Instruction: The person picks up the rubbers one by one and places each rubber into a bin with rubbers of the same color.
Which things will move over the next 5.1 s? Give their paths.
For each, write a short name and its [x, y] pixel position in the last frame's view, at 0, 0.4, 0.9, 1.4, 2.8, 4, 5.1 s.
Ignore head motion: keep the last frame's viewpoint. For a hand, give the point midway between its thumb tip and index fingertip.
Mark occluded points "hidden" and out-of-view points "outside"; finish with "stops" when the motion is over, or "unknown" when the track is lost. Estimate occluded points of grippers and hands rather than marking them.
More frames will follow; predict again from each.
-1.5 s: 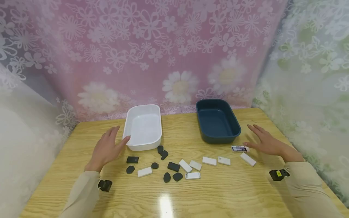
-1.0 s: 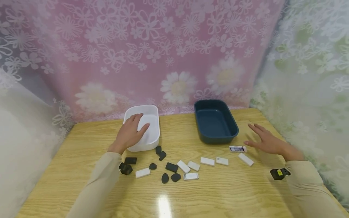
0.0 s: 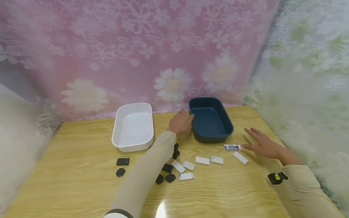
dark blue plastic bin: [210, 120] [210, 120] [211, 120] [210, 120] [210, 120] [200, 121] [200, 122]
white rectangular eraser: [240, 157] [240, 157] [240, 157] [240, 157] [239, 157] [212, 119] [196, 122]
right hand: [247, 137] [246, 141] [248, 145] [245, 152] [240, 158] [216, 121] [201, 122]

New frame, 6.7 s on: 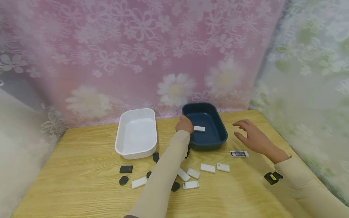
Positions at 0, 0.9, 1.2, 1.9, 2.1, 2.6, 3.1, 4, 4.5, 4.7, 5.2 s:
white eraser with printed sleeve: [239, 154] [237, 153] [236, 152] [240, 139] [236, 130] [211, 120] [201, 131] [201, 135] stops
right hand: [236, 130] [236, 153] [238, 154] [242, 141] [238, 133] [214, 123] [203, 132] [210, 133] [224, 146] [224, 159] [224, 167]

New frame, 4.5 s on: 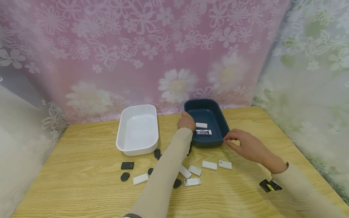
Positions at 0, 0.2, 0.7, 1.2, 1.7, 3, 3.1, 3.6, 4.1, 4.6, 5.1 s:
white eraser with small mark: [225, 165] [225, 165] [224, 165] [224, 163] [223, 133] [209, 124] stops
right hand: [227, 143] [226, 156] [227, 165] [226, 164] [227, 135] [214, 123] [214, 123] [213, 126] [215, 149] [212, 165] [212, 166]

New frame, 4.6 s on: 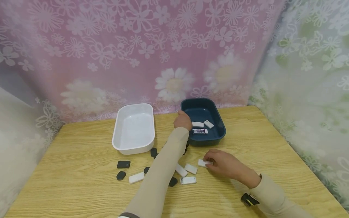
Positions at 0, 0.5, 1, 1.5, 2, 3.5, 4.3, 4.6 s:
white rectangular eraser: [204, 163] [204, 163] [204, 149] [209, 124] [208, 126] [212, 133] stops
right hand: [208, 164] [209, 164] [209, 150] [215, 127] [215, 128] [217, 143] [219, 112] [220, 111]

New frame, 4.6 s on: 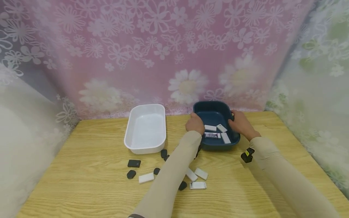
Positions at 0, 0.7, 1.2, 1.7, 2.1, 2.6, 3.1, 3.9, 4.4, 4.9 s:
short white eraser: [201, 173] [201, 173] [201, 173] [203, 173] [204, 173] [212, 151] hidden hidden hidden [201, 131]
left hand: [201, 121] [200, 118] [209, 137] [208, 175] [207, 173] [215, 151] [216, 123] [209, 127] [211, 124] [206, 138]

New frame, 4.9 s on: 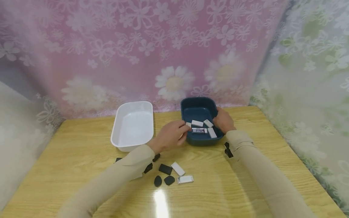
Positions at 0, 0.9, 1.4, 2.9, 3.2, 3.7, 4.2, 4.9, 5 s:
white rectangular eraser: [178, 169] [181, 172] [183, 172] [197, 136] stops
left hand: [193, 133] [185, 174] [187, 170] [204, 136] [204, 134] [207, 131] [200, 176] [194, 180] [193, 180]

